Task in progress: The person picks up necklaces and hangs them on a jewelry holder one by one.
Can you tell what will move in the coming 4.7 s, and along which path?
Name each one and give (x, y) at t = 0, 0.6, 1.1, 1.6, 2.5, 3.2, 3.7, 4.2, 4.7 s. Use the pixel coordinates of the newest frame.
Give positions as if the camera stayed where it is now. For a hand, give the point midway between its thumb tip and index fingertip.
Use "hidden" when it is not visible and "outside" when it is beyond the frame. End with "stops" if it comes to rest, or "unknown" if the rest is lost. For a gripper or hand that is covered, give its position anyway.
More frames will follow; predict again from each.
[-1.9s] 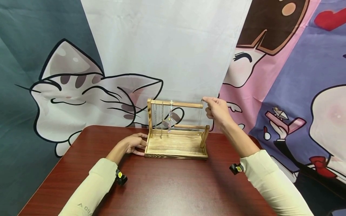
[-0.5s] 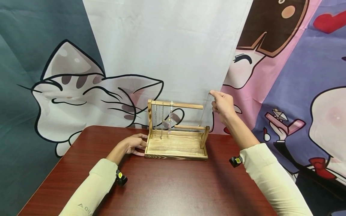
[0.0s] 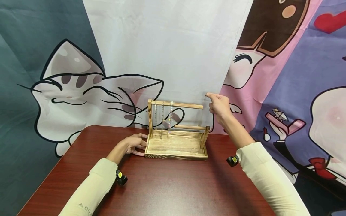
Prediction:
thin chain necklace with small pendant: (203, 113) (203, 114) (201, 115) (198, 116) (188, 117) (181, 118) (178, 119) stops
right hand: (205, 94) (203, 95) (204, 99) (201, 97) (191, 99) (183, 101) (179, 103) (180, 107) (181, 117)

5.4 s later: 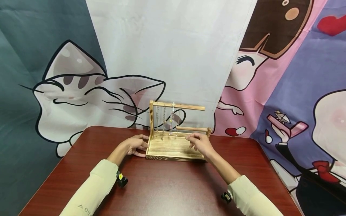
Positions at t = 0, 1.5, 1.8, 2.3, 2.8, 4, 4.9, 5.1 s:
right hand: (186, 139) (189, 159) (187, 156) (180, 148) (175, 145) (193, 149) stops

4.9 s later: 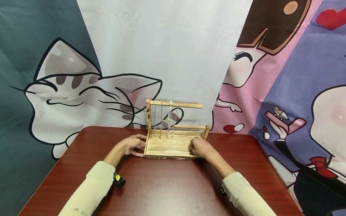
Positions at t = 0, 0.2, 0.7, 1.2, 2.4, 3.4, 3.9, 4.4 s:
fine silver chain necklace: hidden hidden hidden hidden (184, 150) (187, 144) (187, 140) (187, 134)
right hand: (193, 150) (191, 149) (189, 149) (189, 149) (186, 147) (186, 138) (189, 129) (192, 120)

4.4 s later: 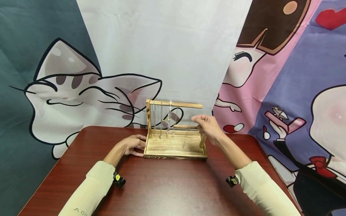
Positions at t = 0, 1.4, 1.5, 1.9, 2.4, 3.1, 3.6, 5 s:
fine silver chain necklace: (187, 134) (199, 116) (200, 114) (204, 107) (206, 102) (203, 110) (196, 113) (187, 121)
right hand: (191, 120) (204, 99) (205, 98) (209, 91) (212, 85) (205, 93) (199, 96) (188, 104)

